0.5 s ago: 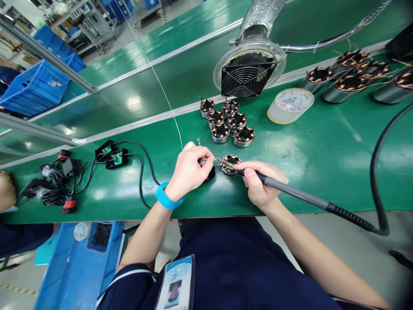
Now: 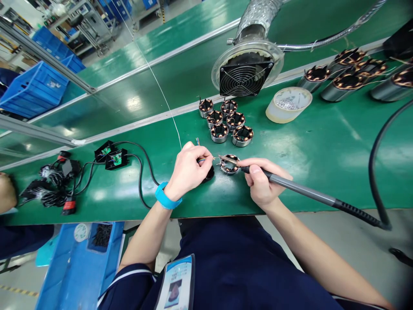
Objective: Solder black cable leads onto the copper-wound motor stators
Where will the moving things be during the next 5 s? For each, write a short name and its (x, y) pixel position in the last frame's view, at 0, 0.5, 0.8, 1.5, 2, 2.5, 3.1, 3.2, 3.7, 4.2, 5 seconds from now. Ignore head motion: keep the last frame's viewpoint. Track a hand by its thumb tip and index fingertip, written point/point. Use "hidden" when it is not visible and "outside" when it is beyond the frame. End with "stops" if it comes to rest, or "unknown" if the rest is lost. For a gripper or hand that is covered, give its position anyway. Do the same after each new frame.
soldering iron: (280, 181) (278, 180) (273, 179) (280, 179) (274, 181) (281, 180) (281, 180) (279, 180) (251, 174) (236, 179) (237, 180)
black round cap with cable: (208, 172) (208, 172) (208, 172) (208, 172) (208, 172) (209, 172) (209, 173) (209, 173) (210, 177) (210, 182) (206, 189)
thin solder wire: (170, 110) (170, 110) (169, 110) (170, 110) (171, 111) (171, 112) (170, 112) (170, 112) (167, 113) (169, 118) (164, 119)
left hand: (209, 158)/(211, 165) (209, 157)/(211, 165) (210, 157)/(212, 164) (209, 157)/(211, 165) (210, 156)/(212, 164) (209, 157)/(212, 164) (210, 157)/(212, 164) (210, 157)/(213, 164) (212, 161)/(214, 167) (215, 169)/(214, 173) (215, 170)/(215, 173)
right hand: (250, 165)/(236, 165) (248, 166)/(235, 166) (244, 165)/(233, 166) (250, 164)/(237, 163) (243, 167)/(233, 166) (251, 165)/(237, 163) (252, 164)/(239, 162) (251, 163)/(239, 160) (226, 159)/(223, 145) (221, 167)/(211, 154) (222, 168)/(211, 156)

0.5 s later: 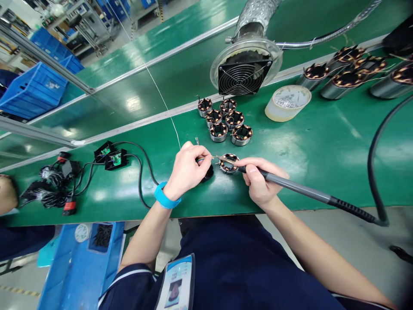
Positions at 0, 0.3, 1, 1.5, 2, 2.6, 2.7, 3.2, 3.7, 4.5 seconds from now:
soldering iron: (277, 179) (272, 178) (279, 178) (273, 180) (280, 179) (280, 179) (279, 178) (250, 173) (235, 179) (236, 179)
black round cap with cable: (207, 171) (207, 171) (208, 172) (208, 171) (208, 172) (208, 172) (208, 173) (209, 176) (209, 181) (206, 188)
thin solder wire: (168, 110) (168, 110) (168, 110) (169, 111) (169, 111) (169, 112) (169, 112) (166, 113) (167, 118) (163, 119)
left hand: (208, 157)/(210, 164) (209, 156)/(211, 163) (208, 157)/(211, 164) (209, 156)/(211, 163) (209, 156)/(211, 164) (209, 156)/(211, 164) (209, 157)/(212, 163) (211, 160)/(214, 166) (214, 169)/(213, 173) (214, 169)/(214, 172)
right hand: (247, 165)/(234, 165) (243, 164)/(232, 165) (249, 163)/(236, 162) (242, 166)/(232, 165) (250, 164)/(236, 163) (251, 163)/(238, 161) (250, 162)/(238, 159) (225, 158)/(221, 145) (221, 166)/(210, 154) (221, 168)/(210, 155)

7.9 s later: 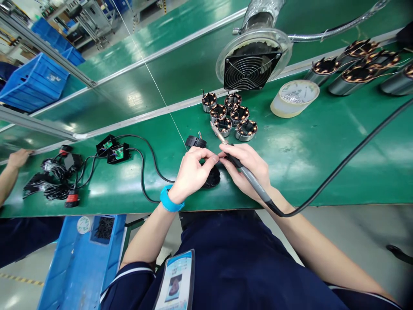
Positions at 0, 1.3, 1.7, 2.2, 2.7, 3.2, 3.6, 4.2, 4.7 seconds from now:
soldering iron: (247, 173) (245, 176) (248, 176) (243, 177) (297, 189) (291, 197) (290, 193) (296, 188) (272, 177)
left hand: (217, 157)/(217, 165) (224, 162)/(222, 168) (228, 165)/(222, 170) (222, 162)/(222, 169) stops
right hand: (225, 160)/(220, 146) (230, 165)/(222, 154) (230, 163)/(225, 152) (229, 166)/(221, 155) (256, 169)/(255, 161) (252, 181)/(245, 178) (254, 179)/(247, 176) (261, 174)/(254, 166) (251, 159)/(248, 153)

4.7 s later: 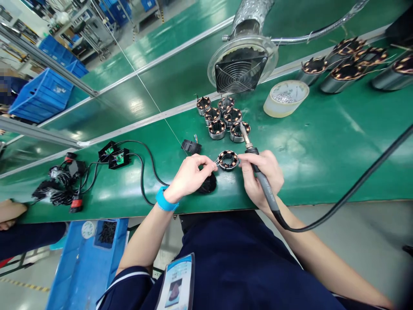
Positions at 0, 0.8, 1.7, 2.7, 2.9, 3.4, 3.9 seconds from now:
soldering iron: (261, 177) (253, 172) (265, 174) stops
copper-wound motor stator: (227, 160) (238, 166) (244, 167) stops
left hand: (216, 164)/(217, 172) (215, 166)/(212, 177) (234, 167)/(227, 172) (233, 177)/(221, 174) (233, 174)/(222, 176) (250, 176)/(230, 178) (239, 176)/(229, 181)
right hand: (243, 160)/(238, 155) (233, 173)/(234, 155) (239, 173)/(245, 154) (239, 172)/(246, 153) stops

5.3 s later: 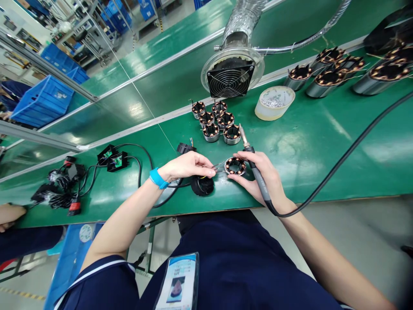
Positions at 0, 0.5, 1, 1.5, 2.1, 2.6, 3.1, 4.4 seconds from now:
soldering iron: (257, 173) (257, 174) (255, 173) (240, 145) (242, 167) (241, 175) (246, 170) (248, 184)
copper-wound motor stator: (235, 167) (235, 167) (191, 172) (167, 119) (177, 117) stops
copper-wound motor stator: (232, 134) (232, 134) (232, 134) (229, 135) (226, 156) (219, 169) (225, 163) (221, 163)
black round cap with cable: (203, 184) (203, 184) (172, 186) (161, 128) (165, 131) stops
black round cap with cable: (186, 149) (186, 149) (186, 149) (186, 149) (186, 149) (186, 149) (192, 153) (213, 189)
thin solder wire: (158, 121) (156, 122) (148, 117) (136, 97) (120, 121) (145, 114) (154, 107) (164, 138)
left hand: (219, 173)/(216, 175) (220, 173)/(213, 176) (183, 168)/(182, 172) (163, 116)/(164, 119) (149, 127)/(155, 128) (184, 146)/(187, 147) (199, 150)/(190, 148) (216, 176)/(217, 180)
right hand: (230, 174)/(238, 153) (229, 175)/(238, 153) (228, 176)/(234, 153) (227, 143)/(224, 126) (227, 162)/(222, 148) (217, 174)/(222, 155) (223, 168)/(231, 150) (221, 174)/(227, 159)

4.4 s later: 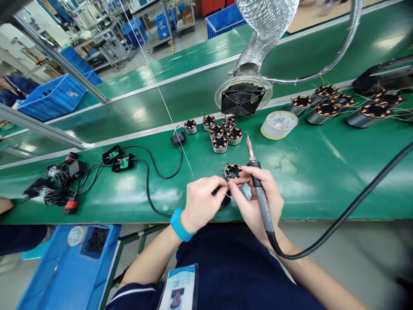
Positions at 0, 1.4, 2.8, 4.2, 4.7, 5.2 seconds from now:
soldering iron: (261, 195) (248, 193) hidden (278, 181) (274, 182) (242, 169)
black round cap with cable: (223, 197) (214, 198) (208, 170) (208, 170) (208, 171) (206, 173)
thin solder wire: (180, 144) (182, 129) (183, 115) (185, 116) (184, 116) (181, 111)
left hand: (227, 185)/(227, 189) (230, 184)/(224, 186) (216, 161)/(216, 166) stops
right hand: (233, 183)/(241, 169) (222, 190)/(227, 177) unknown

